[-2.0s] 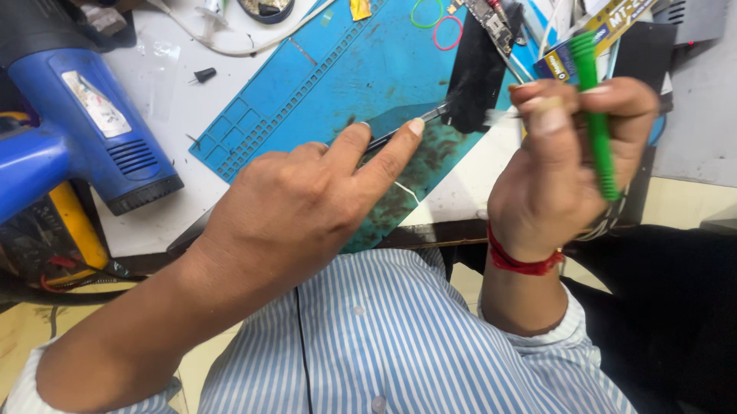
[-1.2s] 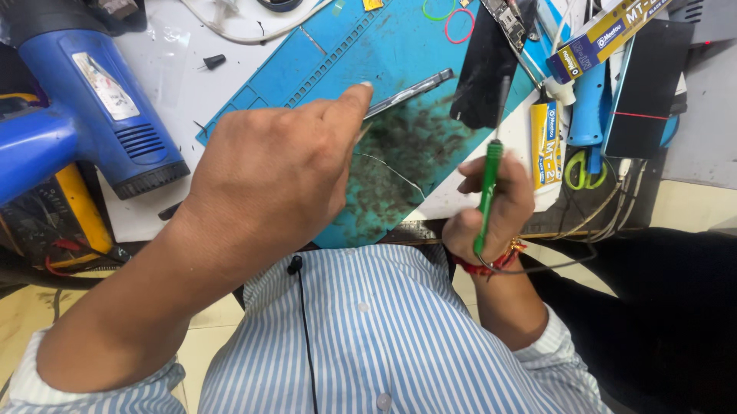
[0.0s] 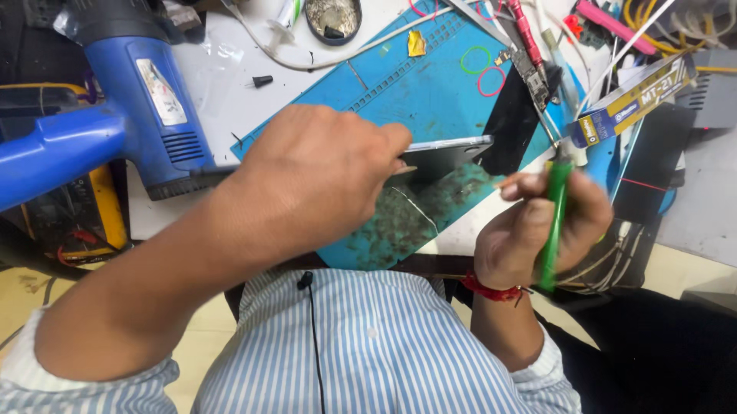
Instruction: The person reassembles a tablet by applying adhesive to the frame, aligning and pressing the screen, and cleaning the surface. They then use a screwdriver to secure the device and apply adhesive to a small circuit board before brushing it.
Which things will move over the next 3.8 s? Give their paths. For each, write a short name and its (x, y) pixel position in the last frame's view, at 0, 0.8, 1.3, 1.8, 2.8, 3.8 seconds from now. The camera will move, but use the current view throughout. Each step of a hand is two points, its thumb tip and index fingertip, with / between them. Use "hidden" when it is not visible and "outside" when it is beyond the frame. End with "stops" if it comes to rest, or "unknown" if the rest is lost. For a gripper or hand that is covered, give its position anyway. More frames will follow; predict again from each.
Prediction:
tablet: (346, 163) (364, 157) stops
green soldering iron: (555, 213) (498, 232) (497, 233) (497, 232) (496, 233) (505, 232)
right hand: (549, 215)/(577, 183) (471, 204)/(495, 196) (468, 204)/(490, 198) (471, 204)/(497, 199) (465, 202)/(489, 197) (479, 201)/(504, 199)

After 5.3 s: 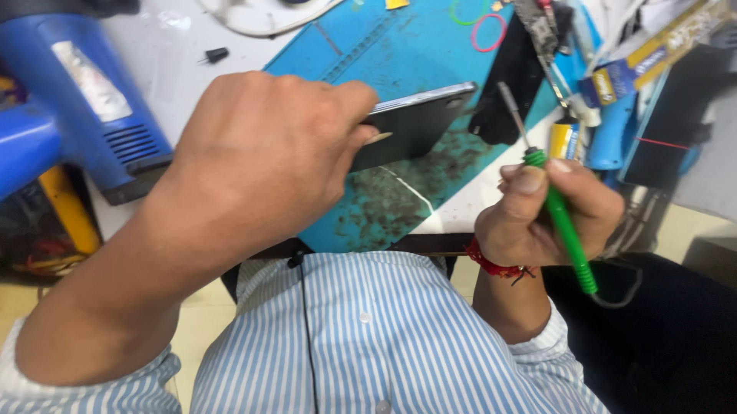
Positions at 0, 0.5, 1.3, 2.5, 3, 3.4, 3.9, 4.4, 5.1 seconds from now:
tablet: (334, 133) (369, 124) (334, 142) (324, 156) (326, 158) (337, 184) (341, 196) (376, 179) (400, 117)
green soldering iron: (557, 213) outside hidden hidden hidden hidden hidden hidden hidden
left hand: (368, 139)/(333, 131) (369, 132)/(345, 122) (375, 141)/(343, 147) (362, 142)/(345, 154) (339, 158)/(342, 160) (365, 177)/(363, 173) (378, 192)/(376, 162) (413, 296)/(411, 231) (341, 170)/(356, 159)
right hand: (546, 174)/(569, 169) outside (535, 137)/(547, 124) (430, 116)/(482, 106) (465, 149)/(495, 132) (440, 127)/(501, 67) (507, 162)/(467, 174) (449, 213)/(451, 192) (485, 151)/(478, 107)

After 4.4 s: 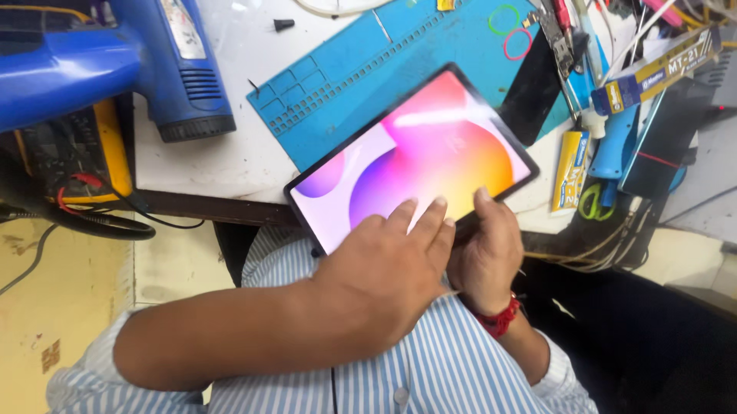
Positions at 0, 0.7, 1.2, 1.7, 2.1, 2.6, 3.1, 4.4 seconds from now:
tablet: (412, 167) (448, 108) hidden hidden hidden hidden hidden hidden
small clear plastic bag: (237, 8) (237, 8) (237, 8) (237, 8) (237, 8) outside outside (240, 20)
left hand: (442, 275)/(446, 214) (389, 150)/(401, 143) (440, 245)/(453, 219) (334, 119)/(330, 96) (328, 99)/(320, 59) (251, 48)/outside (235, 33)/(230, 15) (408, 210)/(414, 192)
right hand: (474, 207)/(476, 189) (522, 146)/(518, 108) (687, 183)/(709, 172) (524, 108)/(537, 83) (614, 112)/(634, 94) (592, 159)/(608, 148) (617, 94)/(667, 83) (610, 157)/(646, 149)

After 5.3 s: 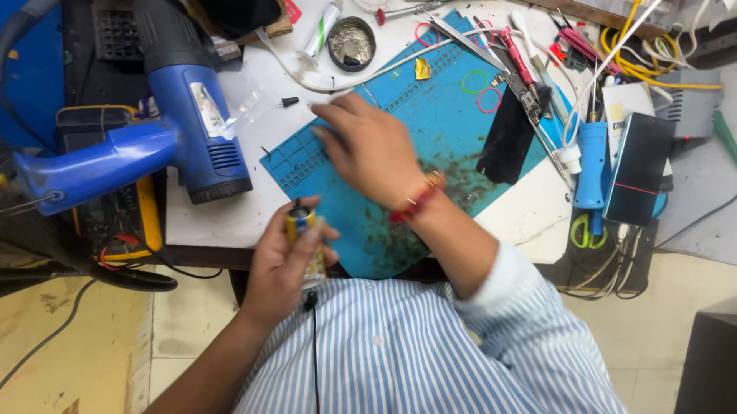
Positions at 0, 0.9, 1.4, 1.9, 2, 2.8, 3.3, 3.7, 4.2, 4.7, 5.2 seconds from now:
yellow glue tube: (304, 244) (373, 219) (377, 222) (376, 222) (376, 221) (377, 222) (378, 222) (382, 222) (386, 220) (396, 192) (556, 90)
small black glue cap: (289, 101) (442, 223) (437, 223) (433, 223) (434, 223) (432, 224) (435, 225) (437, 225) (421, 231) hidden hidden
blue silicone work mat: (409, 149) (409, 149) (409, 149) (409, 149) (409, 149) (409, 149) (409, 149) (409, 149) (409, 149) (409, 149) (389, 155)
left hand: (312, 230)/(319, 206) (391, 229)/(403, 187) (391, 230)/(404, 189) (386, 231)/(401, 190) (385, 231)/(400, 191) (385, 233)/(399, 193) (382, 234)/(399, 195) (383, 232)/(403, 196) (396, 225)/(415, 195) (429, 211)/(423, 170) (433, 226)/(395, 151)
right hand: (324, 135)/(320, 112) (451, 228)/(453, 213) (444, 229)/(448, 213) (441, 230)/(444, 215) (441, 230)/(445, 214) (437, 229)/(442, 216) (438, 226)/(437, 219) (435, 226)/(441, 213) (433, 205)/(426, 243) (443, 221)/(435, 211) (581, 111)/(545, 92)

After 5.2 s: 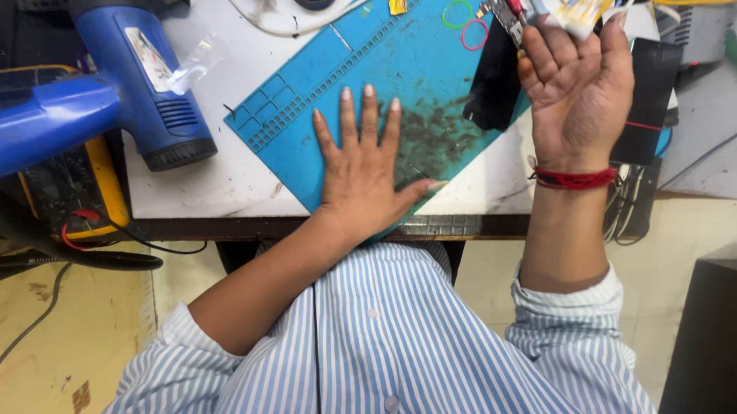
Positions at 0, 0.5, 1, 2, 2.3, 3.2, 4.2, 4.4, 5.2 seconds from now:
yellow glue tube: (576, 16) hidden hidden hidden hidden outside stops
blue silicone work mat: (382, 103) (384, 107) (385, 100) (357, 108) (359, 98) stops
small circuit board: (507, 20) (507, 20) (466, 58) (396, 124) (381, 132) (366, 150) (372, 128) (369, 122) (368, 121)
metal tweezers: hidden hidden hidden hidden (484, 25) (438, 181) (434, 164) stops
left hand: (432, 181)/(389, 99) (407, 197)/(400, 106) (433, 185)/(446, 147) (387, 146)/(379, 107) (366, 154)/(361, 125) (357, 173)/(363, 146) (379, 169)/(375, 104) (376, 163)/(367, 106) (377, 161)/(371, 112)
right hand: (604, 37)/(563, 18) (443, 137)/(456, 108) (525, 48)/(527, 35) (465, 38)/(473, 21) (474, 15)/(484, 9) (396, 177)/(395, 160) (410, 153)/(417, 131) (403, 151)/(408, 130) (400, 148)/(401, 132)

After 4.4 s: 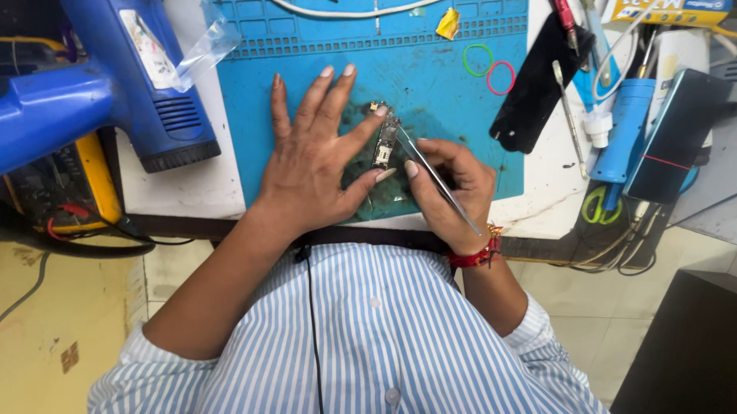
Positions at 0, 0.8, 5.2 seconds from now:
metal tweezers: (439, 182) (442, 181) (510, 97)
right hand: (413, 165)/(420, 144) (410, 161)/(412, 145) (637, 42)/(634, 34)

